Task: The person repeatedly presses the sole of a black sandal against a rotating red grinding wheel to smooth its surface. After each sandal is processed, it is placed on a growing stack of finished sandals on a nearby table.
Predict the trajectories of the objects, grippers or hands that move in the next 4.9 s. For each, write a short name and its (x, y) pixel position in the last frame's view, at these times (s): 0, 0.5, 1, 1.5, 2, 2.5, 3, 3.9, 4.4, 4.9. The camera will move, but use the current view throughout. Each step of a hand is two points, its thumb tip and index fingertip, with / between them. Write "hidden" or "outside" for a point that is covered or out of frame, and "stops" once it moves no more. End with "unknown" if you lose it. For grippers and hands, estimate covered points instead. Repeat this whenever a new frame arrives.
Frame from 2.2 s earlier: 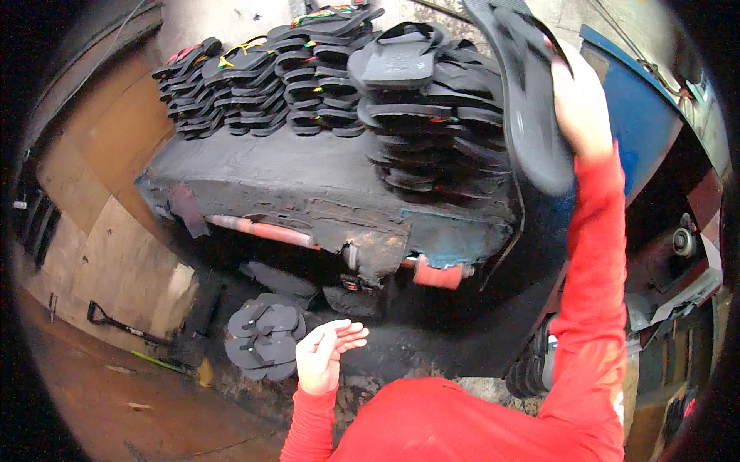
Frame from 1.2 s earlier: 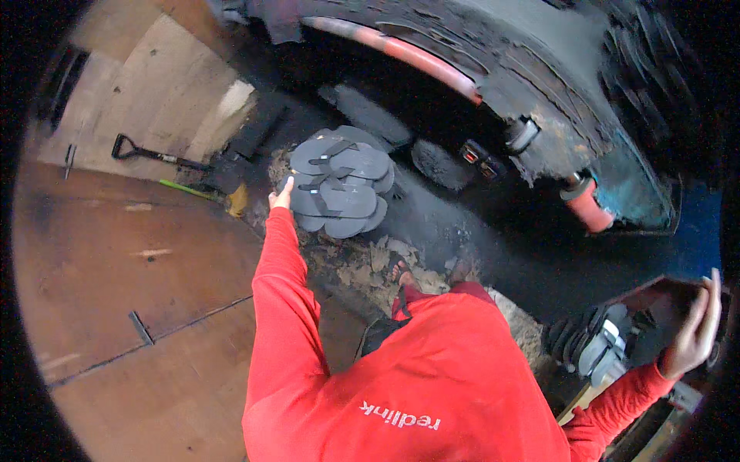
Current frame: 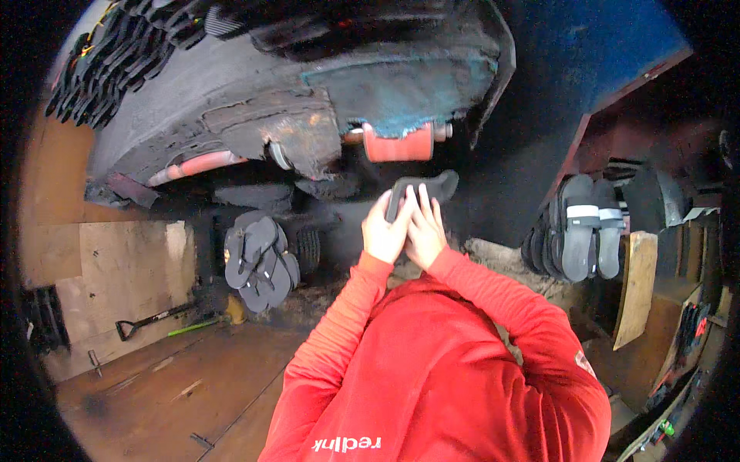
black flip-flop sandal: (416, 191) (409, 188) (383, 190) (384, 247) (383, 257) (385, 263) (384, 261) (388, 203) (381, 201) (375, 207)
left hand: (408, 203)/(396, 191) (409, 178)/(394, 180) (378, 214)/(366, 197) (367, 268)/(355, 253) (370, 272)/(358, 254) (373, 277)/(360, 260) (373, 268)/(362, 252) (400, 193)/(388, 175) (385, 200)/(371, 178) (384, 206)/(368, 177)
right hand: (404, 236)/(397, 204) (394, 229)/(394, 187) (387, 239)/(379, 216) (450, 41)/(468, 8) (475, 11)/outside outside (423, 111)/(411, 96) (411, 182)/(408, 169) (404, 180)/(402, 164) (399, 176)/(392, 163)

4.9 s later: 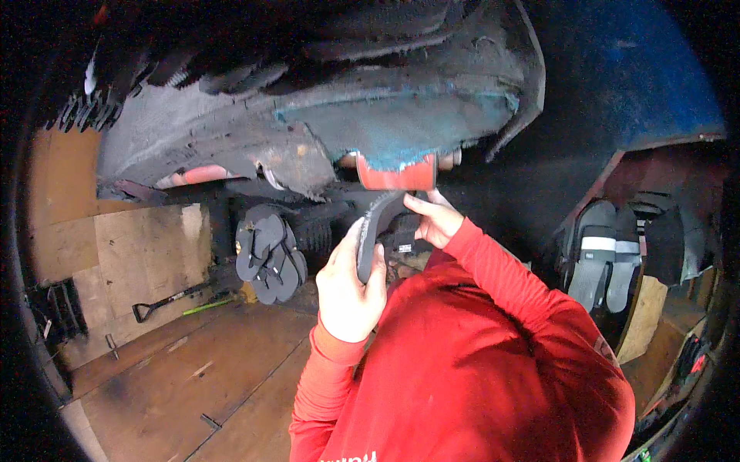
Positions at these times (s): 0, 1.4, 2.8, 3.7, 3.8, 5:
black flip-flop sandal: (377, 225) (392, 230) (397, 206) (398, 213) (395, 214) (389, 260)
left hand: (376, 246)/(361, 214) (400, 238)/(384, 213) (408, 206)/(397, 194) (389, 216)/(381, 204) (389, 215)/(383, 204) (368, 326)/(358, 304)
right hand: (403, 195)/(399, 175) (397, 265)/(404, 196) (406, 233)/(397, 205) (415, 202)/(406, 194) (417, 201)/(407, 194) (402, 242)/(429, 191)

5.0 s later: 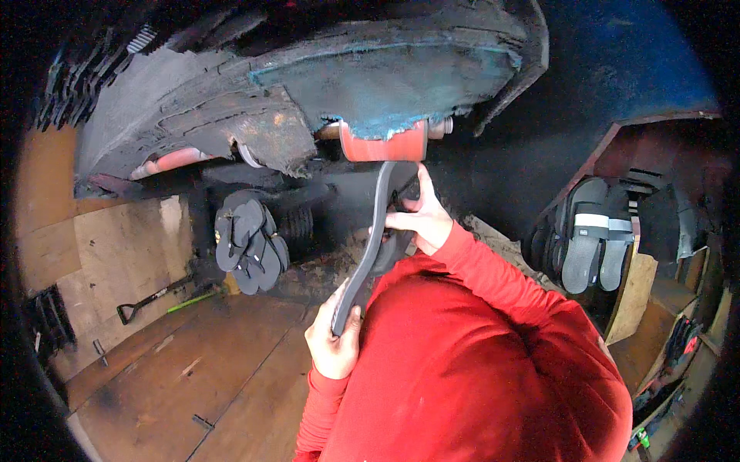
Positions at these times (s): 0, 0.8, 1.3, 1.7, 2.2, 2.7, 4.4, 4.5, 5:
black flip-flop sandal: (376, 240) (404, 217) (393, 209) (381, 188) (394, 189) (308, 289) hidden hidden hidden
black flip-flop sandal: (238, 233) (238, 233) (238, 233) (238, 233) (238, 233) (238, 233) (248, 215) (253, 214) (384, 184)
left hand: (356, 312)/(345, 288) (411, 199)/(401, 161) (403, 249)/(381, 193) (387, 189)/(371, 173) (397, 175)/(382, 170) (302, 290)/(297, 264) (231, 242)/(224, 243) (236, 240)/(226, 232) (384, 200)/(376, 182)
right hand: (388, 220)/(415, 167) (408, 175)/(396, 162) (392, 249)/(400, 175) (376, 232)/(377, 183) (392, 229)/(391, 177) (348, 324)/(326, 279) (561, 278)/(562, 230) (455, 269)/(446, 240) (377, 226)/(386, 179)

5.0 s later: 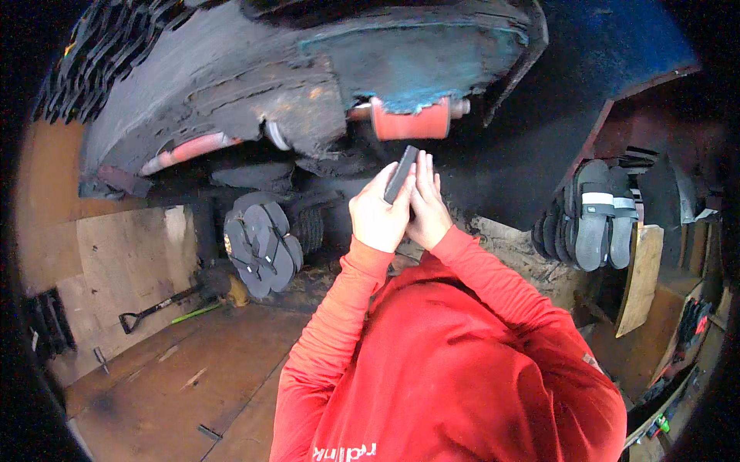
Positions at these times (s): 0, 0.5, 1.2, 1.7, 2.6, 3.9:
black flip-flop sandal: (400, 176) (389, 179) (394, 189) (422, 201) (388, 219) (381, 208)
left hand: (406, 182)/(397, 166) (408, 175)/(397, 163) (413, 187)/(389, 172) (419, 224)/(399, 190) (384, 260)/(377, 217) (384, 247)/(372, 187)
right hand: (395, 216)/(404, 167) (398, 221)/(394, 174) (394, 214)/(388, 184) (403, 221)/(415, 172) (407, 179)/(394, 153) (402, 164)/(397, 150)

